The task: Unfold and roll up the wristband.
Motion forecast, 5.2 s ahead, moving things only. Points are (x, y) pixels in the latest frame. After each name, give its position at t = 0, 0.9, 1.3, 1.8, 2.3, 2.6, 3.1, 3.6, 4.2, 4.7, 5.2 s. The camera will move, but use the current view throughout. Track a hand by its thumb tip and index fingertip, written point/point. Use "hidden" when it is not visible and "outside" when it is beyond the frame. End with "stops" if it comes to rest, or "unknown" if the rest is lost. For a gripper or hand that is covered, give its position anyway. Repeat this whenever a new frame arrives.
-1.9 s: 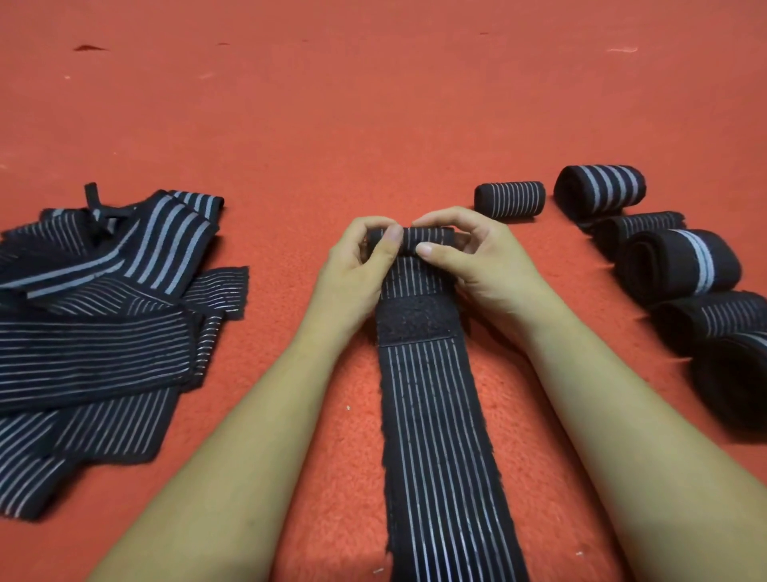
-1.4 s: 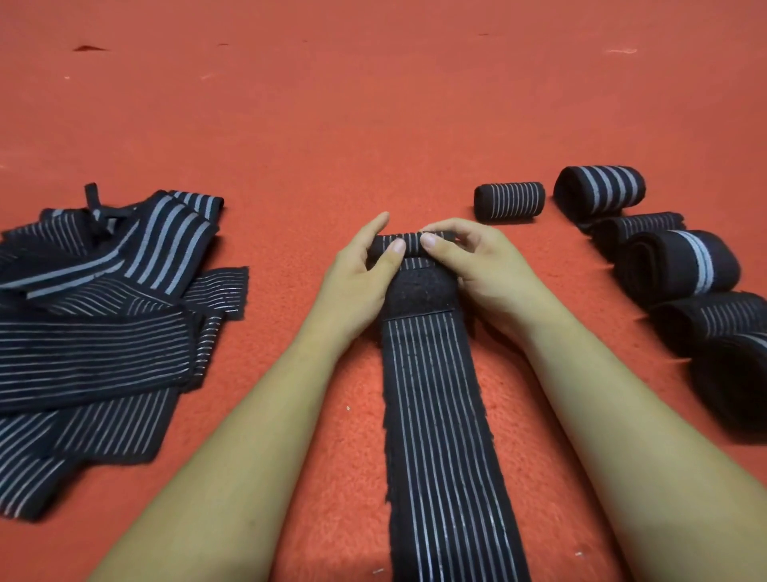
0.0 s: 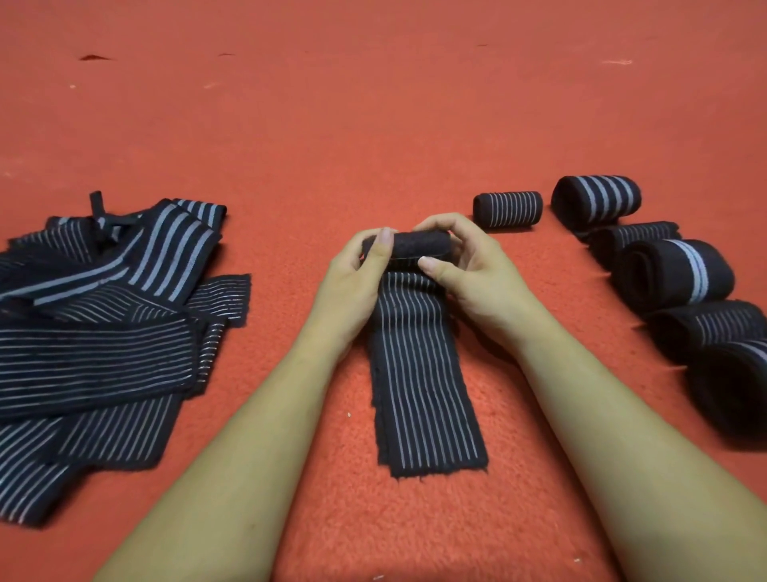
black pinstriped wristband: (417, 336) (406, 299) (411, 291) (409, 280) (411, 262) (403, 253) (431, 261) (522, 240) (527, 244) stops
black pinstriped wristband: (96, 364) (96, 364) (96, 364) (96, 364) (96, 364) (96, 364) (96, 364) (96, 364) (96, 364) (18, 364) outside
left hand: (390, 230)/(404, 235) (399, 245)/(401, 228) (393, 230)/(399, 238) (399, 233)/(395, 222) (397, 238)/(401, 231) (389, 239)/(395, 241) (412, 265)/(400, 241) (497, 245)/(487, 220) (337, 282)/(336, 263) (141, 392)/(105, 354) (123, 411)/(124, 379)
right hand: (417, 264)/(415, 236) (414, 237)/(406, 234) (418, 236)/(413, 229) (415, 239)/(416, 231) (413, 248)/(419, 229) (407, 272)/(412, 230) (429, 271)/(443, 240) (531, 248)/(550, 227) (461, 295)/(467, 265) (180, 403)/(212, 384) (177, 382)/(165, 371)

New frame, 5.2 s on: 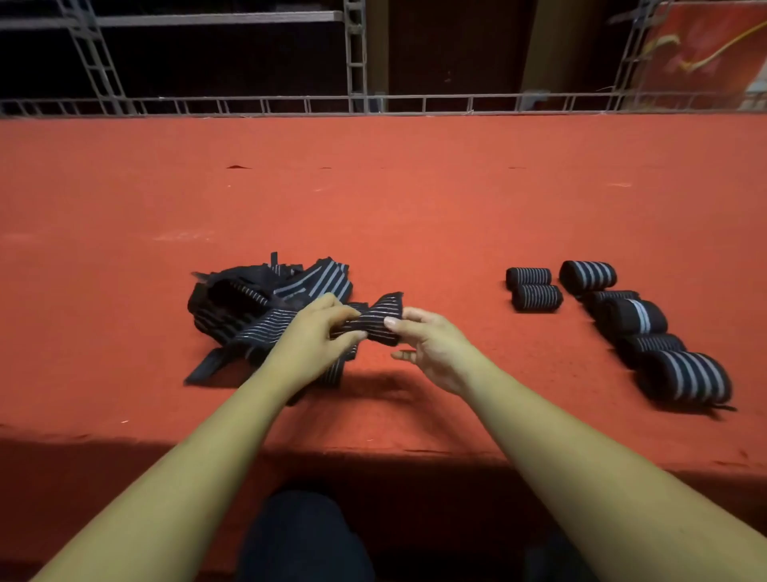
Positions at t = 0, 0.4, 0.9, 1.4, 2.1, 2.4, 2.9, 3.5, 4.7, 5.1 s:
black pinstriped wristband: (282, 324) (414, 320) (439, 356) (487, 360) (533, 399) (547, 388) (538, 368) (500, 372) (485, 383) (494, 395)
left hand: (362, 333)/(361, 321) (388, 342)/(372, 321) (396, 343)/(391, 348) (471, 356)/(450, 359) (472, 314)/(461, 301) (459, 310)/(459, 308) (498, 390)/(502, 379) (469, 397)/(462, 368) (473, 408)/(474, 393) (469, 427)/(464, 408)
right hand: (385, 323)/(380, 318) (487, 314)/(467, 295) (489, 343)/(508, 335) (516, 332)/(509, 325) (478, 337)/(474, 328) (495, 310)/(502, 315) (519, 267)/(520, 268) (514, 271)/(515, 269) (474, 375)/(474, 353) (475, 375)/(474, 352)

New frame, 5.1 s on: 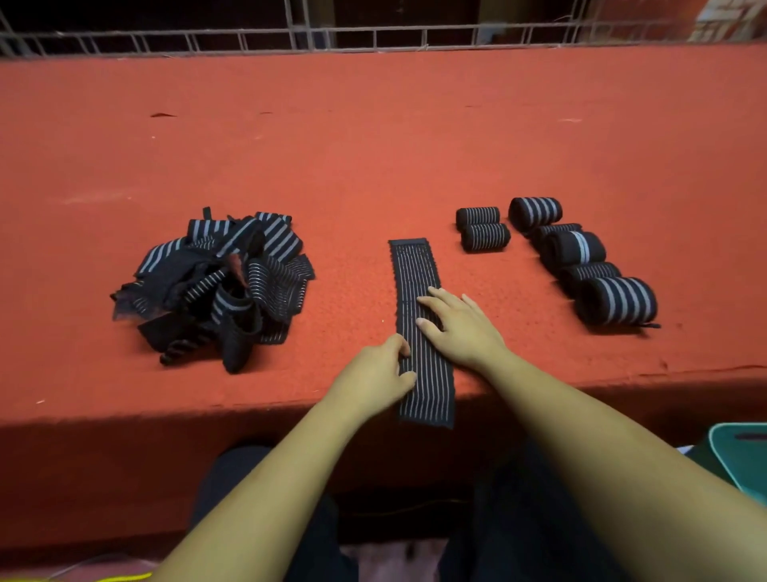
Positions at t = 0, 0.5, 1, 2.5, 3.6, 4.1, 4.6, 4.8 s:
black pinstriped wristband: (422, 332) (424, 349) stops
black pinstriped wristband: hidden (243, 281) (246, 320) (382, 277) (401, 333) (367, 328) (366, 342) (362, 330)
left hand: (413, 368)/(408, 351) (254, 295)/(238, 276) (241, 308)/(239, 322) (360, 275)/(353, 286) (371, 268)/(394, 294) (366, 300)/(381, 282) (368, 285)/(367, 295) (366, 296)/(364, 306)
right hand: (420, 318)/(420, 296) (372, 311)/(390, 287) (251, 341)/(261, 339) (424, 262)/(424, 253) (401, 274)/(403, 257) (399, 271)/(396, 268) (393, 284)/(403, 289) (421, 256)/(426, 263)

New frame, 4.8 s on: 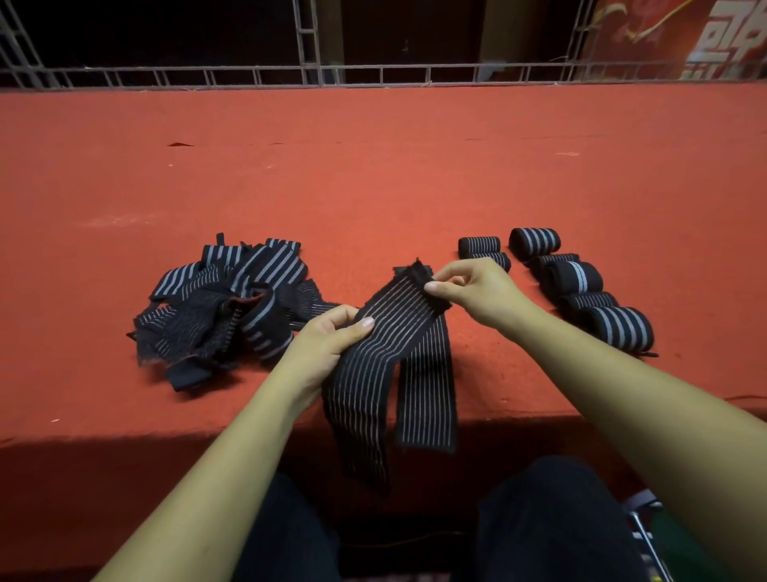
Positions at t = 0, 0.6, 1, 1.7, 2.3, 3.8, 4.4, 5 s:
black pinstriped wristband: (369, 354) (402, 360) (403, 370) (435, 320) (436, 325) (427, 344) (427, 354) (425, 369)
black pinstriped wristband: (324, 315) (324, 315) (324, 315) (324, 315) (324, 315) (324, 315) (348, 305) (355, 302)
left hand: (374, 321)/(372, 331) (400, 313)/(400, 301) (406, 329)/(405, 312) (410, 391)/(423, 383) (424, 405)/(398, 362) (408, 335)/(374, 305) (383, 314)/(387, 297) (348, 303)/(342, 302)
right hand: (427, 284)/(431, 291) (412, 308)/(402, 292) (424, 308)/(438, 300) (468, 208)/(473, 211) (458, 220)/(461, 221) (436, 249)/(438, 244) (448, 270)/(449, 264) (433, 297)/(427, 291)

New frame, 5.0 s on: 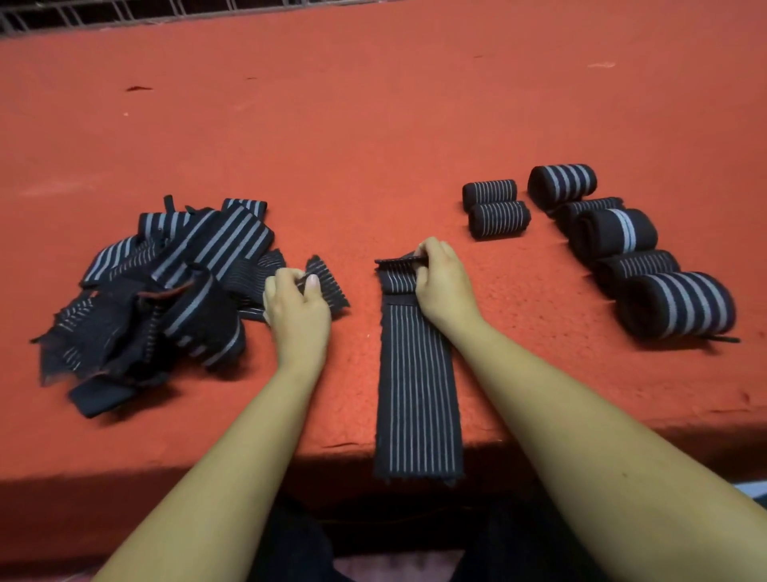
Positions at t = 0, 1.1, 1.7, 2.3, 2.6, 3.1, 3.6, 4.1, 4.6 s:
black pinstriped wristband: (417, 360) (417, 331) (416, 325) stops
black pinstriped wristband: (314, 288) (291, 294) stops
left hand: (314, 283)/(308, 281) (372, 218)/(382, 219) (379, 213)/(389, 213) (392, 217)/(393, 218) (390, 213)/(399, 209) (396, 225)/(398, 213) (394, 222)/(393, 212) (393, 215)/(395, 224) (397, 214)/(403, 226)
right hand: (426, 268)/(418, 261) (416, 213)/(410, 218) (420, 211)/(421, 229) (420, 209)/(422, 201) (419, 213)/(416, 208) (417, 221)/(415, 208) (417, 225)/(410, 207) (409, 227)/(409, 214) (412, 230)/(412, 214)

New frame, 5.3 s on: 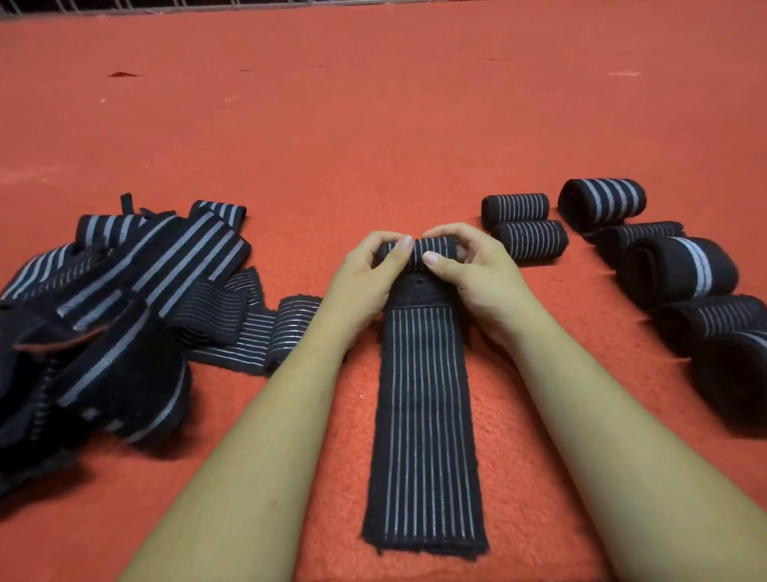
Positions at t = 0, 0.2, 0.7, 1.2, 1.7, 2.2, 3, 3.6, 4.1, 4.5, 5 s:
black pinstriped wristband: (423, 378) (423, 375) (414, 355) (413, 327) (424, 310) (420, 295) (425, 270) (421, 252) (434, 268) (534, 277) (543, 274)
left hand: (409, 240)/(414, 247) (409, 241)/(409, 257) (411, 260)/(414, 238) (407, 243)/(410, 242) (422, 253)/(422, 230) (417, 257)/(419, 229) (417, 239)/(416, 238) (414, 245)/(412, 241) (426, 283)/(423, 259) (506, 290)/(497, 270) (519, 266)/(498, 268)
right hand: (423, 260)/(422, 242) (423, 266)/(421, 244) (423, 247)/(422, 239) (423, 267)/(430, 241) (425, 259)/(432, 237) (426, 238)/(423, 245) (423, 261)/(429, 237) (424, 257)/(432, 233) (440, 285)/(449, 256) (553, 281)/(559, 271) (580, 294)/(582, 276)

